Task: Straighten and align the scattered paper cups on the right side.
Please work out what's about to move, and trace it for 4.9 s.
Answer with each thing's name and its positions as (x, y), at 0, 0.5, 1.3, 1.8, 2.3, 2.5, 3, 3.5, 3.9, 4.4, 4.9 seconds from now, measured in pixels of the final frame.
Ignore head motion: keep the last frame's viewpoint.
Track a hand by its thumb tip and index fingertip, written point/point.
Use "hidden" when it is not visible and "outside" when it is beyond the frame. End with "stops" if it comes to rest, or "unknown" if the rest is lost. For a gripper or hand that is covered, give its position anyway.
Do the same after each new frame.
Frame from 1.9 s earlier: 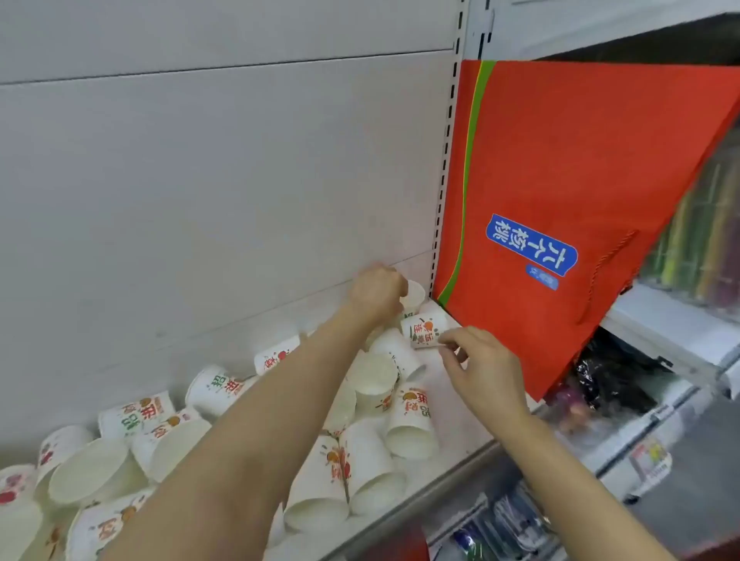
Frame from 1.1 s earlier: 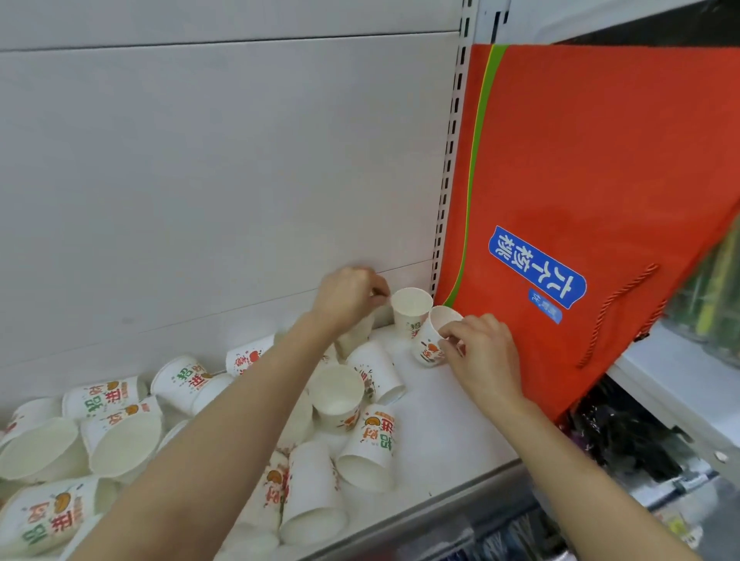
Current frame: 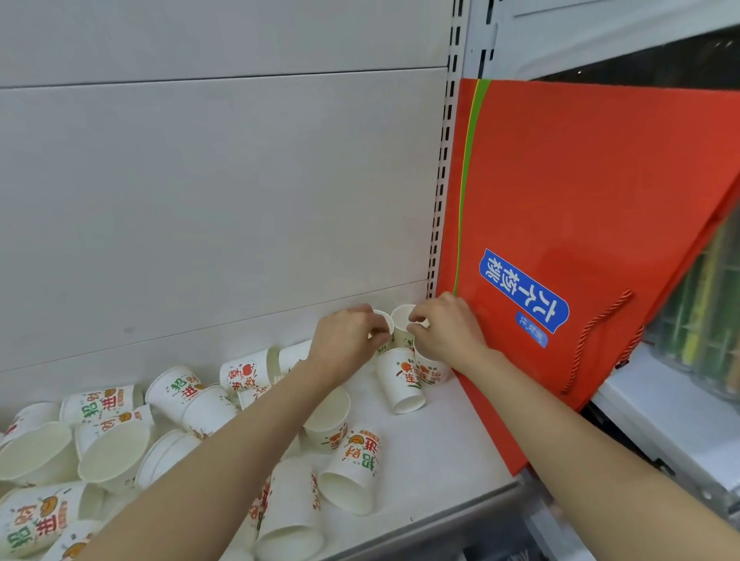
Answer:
white printed paper cup: (431, 368) (432, 357) (437, 354) stops
white printed paper cup: (400, 379) (397, 372) (385, 376) (390, 364) stops
white printed paper cup: (296, 356) (296, 356) (304, 363) (313, 352) (317, 347) stops
white printed paper cup: (328, 418) (328, 418) (328, 418) (323, 415) (331, 412) (338, 402) stops
white printed paper cup: (351, 468) (351, 468) (351, 468) (351, 468) (351, 468) (351, 468) (348, 480) (354, 476) (421, 404) (443, 403) (453, 408)
white printed paper cup: hidden hidden (269, 434) (269, 434) (269, 434) (269, 434) (269, 434) (269, 434) (273, 428) (335, 401) (383, 440)
left hand: (389, 329)/(387, 328) (398, 361)/(387, 356) (300, 344)/(321, 341) (313, 346)/(314, 341) (282, 339)/(292, 341) (232, 357)/(271, 357) (243, 357)/(246, 354) (270, 385)/(267, 379) (272, 449)/(269, 441) (344, 428)/(336, 421) (379, 477)/(377, 438)
right hand: (408, 318)/(409, 313) (428, 358)/(433, 349) (353, 362)/(358, 359) (337, 422)/(334, 416) (350, 425)/(344, 421) (354, 418)/(347, 414) (379, 465)/(342, 443) (385, 481)/(369, 479) (421, 443)/(433, 437) (442, 421)/(451, 416) (458, 423)/(464, 404)

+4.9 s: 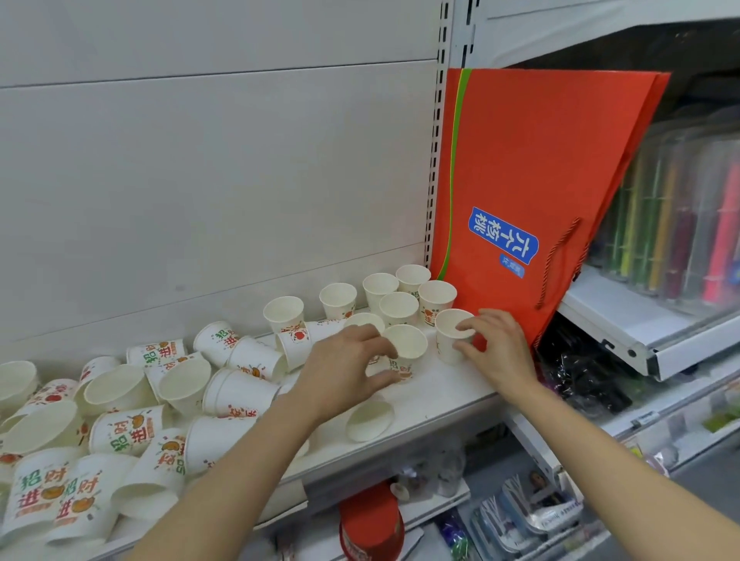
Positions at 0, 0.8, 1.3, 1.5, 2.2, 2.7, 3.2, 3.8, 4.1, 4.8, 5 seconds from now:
white printed paper cup: (364, 325) (364, 325) (364, 325) (354, 326) (380, 333) (397, 337) stops
white printed paper cup: (404, 349) (405, 346) (403, 344) (412, 344) (439, 343) stops
white printed paper cup: (369, 416) (400, 382) hidden hidden hidden (402, 386) stops
white printed paper cup: (296, 345) (310, 341) (301, 346) (299, 345) (301, 336) (292, 335) (297, 347) (302, 340) (293, 340) stops
white printed paper cup: (290, 424) (290, 424) (290, 424) (290, 424) (290, 424) (290, 424) (290, 424) (290, 424) (293, 409) (318, 382) (325, 366)
left hand: (403, 374)/(398, 351) (331, 332)/(325, 340) (300, 334)/(282, 336) (292, 334)/(283, 341) (287, 318)/(283, 325) (288, 331)/(286, 334) (292, 341)/(289, 344) (302, 339)/(305, 336) (315, 410)/(310, 367) (293, 361)/(289, 364) (236, 334)/(228, 332)
right hand: (458, 346)/(462, 331) (402, 402)/(403, 398) (392, 371)/(394, 359) (349, 342)/(342, 332) (315, 354)/(313, 316) (325, 339)/(341, 317) (326, 331)/(347, 314) (343, 328)/(343, 323) (364, 327)/(361, 317) (308, 409)/(312, 354) (307, 385)/(327, 333)

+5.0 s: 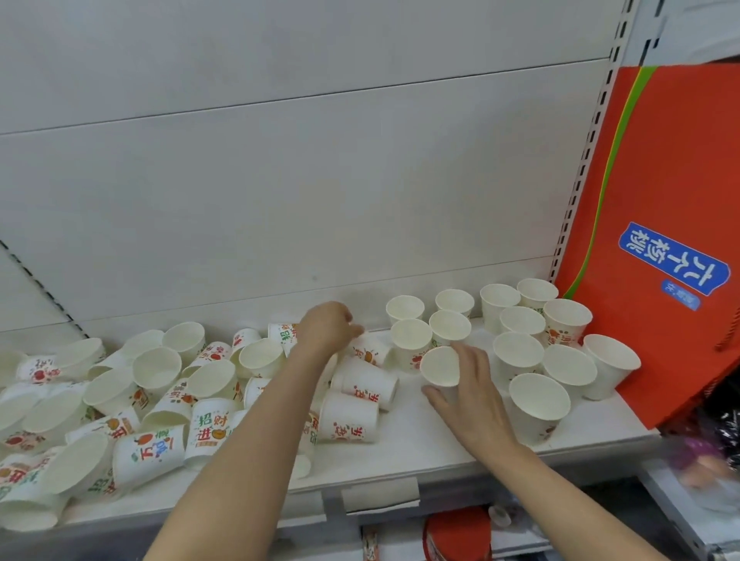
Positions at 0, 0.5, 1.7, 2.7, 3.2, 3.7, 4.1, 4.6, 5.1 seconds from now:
white printed paper cup: (370, 349) (375, 334) (381, 333) stops
white printed paper cup: (365, 382) (365, 382) (359, 379) (489, 407) (469, 409) stops
white printed paper cup: (348, 418) (348, 418) (348, 418) (404, 402) (409, 387) stops
white printed paper cup: hidden hidden (312, 370) (312, 370) (312, 370) (312, 370) (336, 359) (341, 354) (341, 354)
white printed paper cup: hidden hidden hidden hidden hidden (345, 431) (333, 424) (329, 411) (310, 403)
left hand: (360, 327)/(351, 324) (371, 331)/(374, 333) (346, 332)/(344, 325) (410, 390)/(406, 392) (411, 409)/(408, 386) (295, 379)/(295, 367) (324, 365)/(328, 364) (299, 349)/(305, 338) (261, 325)/(260, 329)
right hand: (425, 387)/(449, 340) (418, 369)/(442, 335) (347, 386)/(361, 354) (470, 414)/(512, 374) (453, 425)/(484, 389) (392, 432)/(386, 408) (335, 437)/(324, 383) (331, 428)/(348, 373) (326, 409)/(346, 375)

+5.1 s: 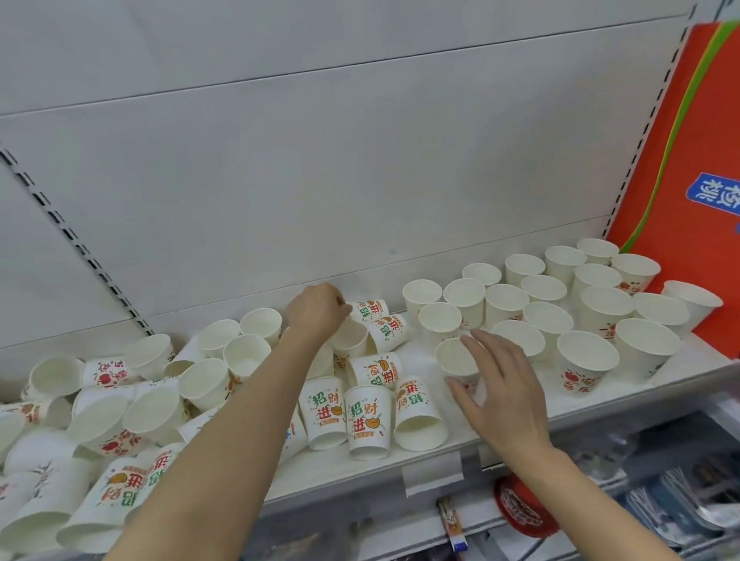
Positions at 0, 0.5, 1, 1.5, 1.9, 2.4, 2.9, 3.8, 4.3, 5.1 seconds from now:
white printed paper cup: (387, 333) (392, 335) (382, 340) (397, 330) (396, 325) (395, 321) (393, 329) (401, 318) stops
white printed paper cup: (375, 371) (375, 371) (375, 371) (375, 371) (375, 371) (378, 374) (383, 376) (372, 379) (385, 366) (387, 352)
left hand: (346, 303)/(341, 308) (359, 304)/(357, 306) (354, 319)/(348, 316) (354, 342)/(356, 341) (307, 311)/(307, 307) (333, 320)/(331, 311) (374, 300)/(388, 296) (327, 310)/(333, 306) (311, 300)/(308, 300) (369, 405)/(366, 398)
right hand: (453, 371)/(468, 337) (417, 333)/(392, 318) (403, 338)/(383, 338) (410, 340)/(415, 336) (395, 339)/(401, 340) (373, 364)/(368, 344) (395, 315)/(393, 317) (389, 384)/(350, 357) (402, 385)/(389, 372) (402, 355)/(399, 349)

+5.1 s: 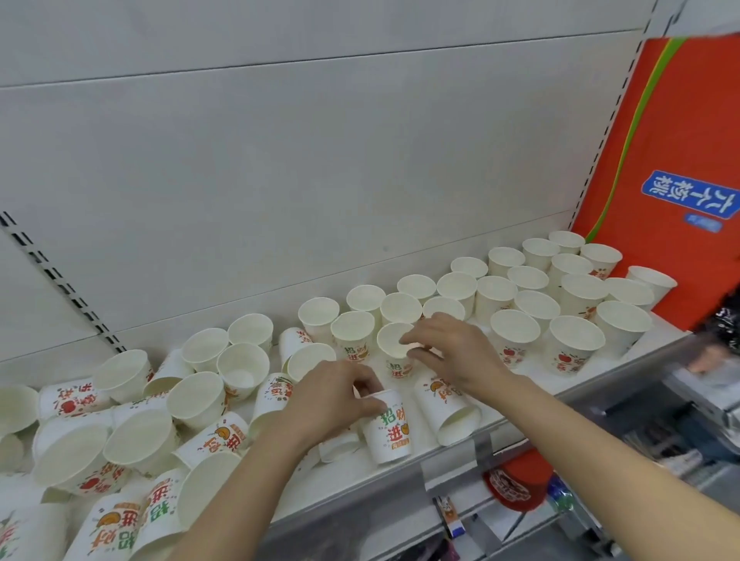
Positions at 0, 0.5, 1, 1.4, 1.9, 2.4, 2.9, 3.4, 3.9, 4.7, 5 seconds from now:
white printed paper cup: (399, 348) (465, 359) (490, 353) (504, 351) (504, 351) hidden hidden hidden hidden hidden hidden
white printed paper cup: (385, 426) (390, 389) (394, 389) (395, 389) (438, 391) (431, 395) hidden hidden hidden hidden hidden
white printed paper cup: (446, 408) (446, 408) (446, 408) (454, 407) (477, 383) (484, 386) stops
white printed paper cup: (310, 363) (310, 363) (310, 363) (310, 363) (310, 363) (320, 368) (331, 384) stops
white printed paper cup: (339, 443) (339, 443) (339, 443) (339, 443) (339, 443) (339, 443) (383, 418) (386, 425) (376, 382) stops
white printed paper cup: (284, 458) (284, 458) (284, 458) (284, 458) (284, 458) (284, 458) (284, 458) (284, 458) (284, 458) (279, 477) (338, 437)
white printed paper cup: (208, 488) (208, 488) (208, 488) (208, 488) (208, 488) (208, 488) (208, 488) (208, 488) (208, 488) (232, 482) (272, 446)
left hand: (385, 403)/(380, 396) (396, 400)/(390, 398) (400, 404)/(396, 388) (397, 396)/(397, 390) (445, 390)/(441, 386) (323, 389)/(319, 364) (289, 342)/(291, 333) (282, 318)/(288, 316) (269, 316)/(280, 308) (226, 526)/(206, 526) (267, 485)/(249, 485)
right hand: (412, 350)/(407, 344) (493, 373)/(483, 353) (487, 364)/(486, 345) (475, 382)/(470, 380) (495, 347)/(487, 340) (429, 356)/(429, 352) (362, 375)/(368, 369) (362, 381)/(377, 382) (365, 402)/(375, 393) (280, 497)/(253, 435) (323, 453)/(346, 390)

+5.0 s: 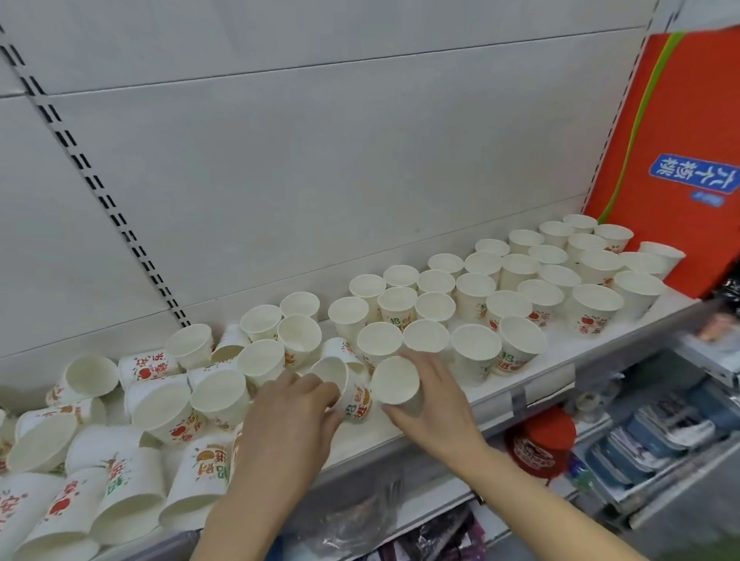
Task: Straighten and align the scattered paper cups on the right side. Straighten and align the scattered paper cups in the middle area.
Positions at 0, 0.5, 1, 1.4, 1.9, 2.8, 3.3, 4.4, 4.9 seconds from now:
white printed paper cup: (518, 345) (518, 345) (518, 345) (526, 340) (557, 325) stops
white printed paper cup: (475, 352) (475, 352) (482, 346) (478, 335) (484, 330) (481, 322) stops
white printed paper cup: (395, 385) (427, 376) (436, 374) (443, 373) (443, 373) (465, 372) (462, 356) stops
white printed paper cup: (342, 390) (366, 398) (360, 401) (360, 401) (360, 401) (390, 390) (391, 388) (339, 376) (339, 369)
white printed paper cup: (340, 352) (340, 352) (340, 352) (340, 352) (340, 352) (340, 352) (335, 367) hidden hidden
white printed paper cup: hidden hidden hidden hidden hidden hidden hidden (271, 307) (317, 404)
left hand: (340, 422)/(329, 418) (354, 453)/(355, 425) (479, 369)/(474, 350) (475, 345)/(477, 351) (492, 346)/(479, 324) (400, 394)/(390, 395) (322, 369)/(327, 353) (278, 329)/(276, 328) (324, 438)/(317, 436)
right hand: (382, 399)/(398, 346) (407, 396)/(438, 341) (508, 366)/(510, 332) (548, 358)/(550, 353) (566, 328)/(556, 324) (466, 378)/(465, 377) (445, 359)/(443, 354) (356, 382)/(357, 369) (354, 374)/(359, 372)

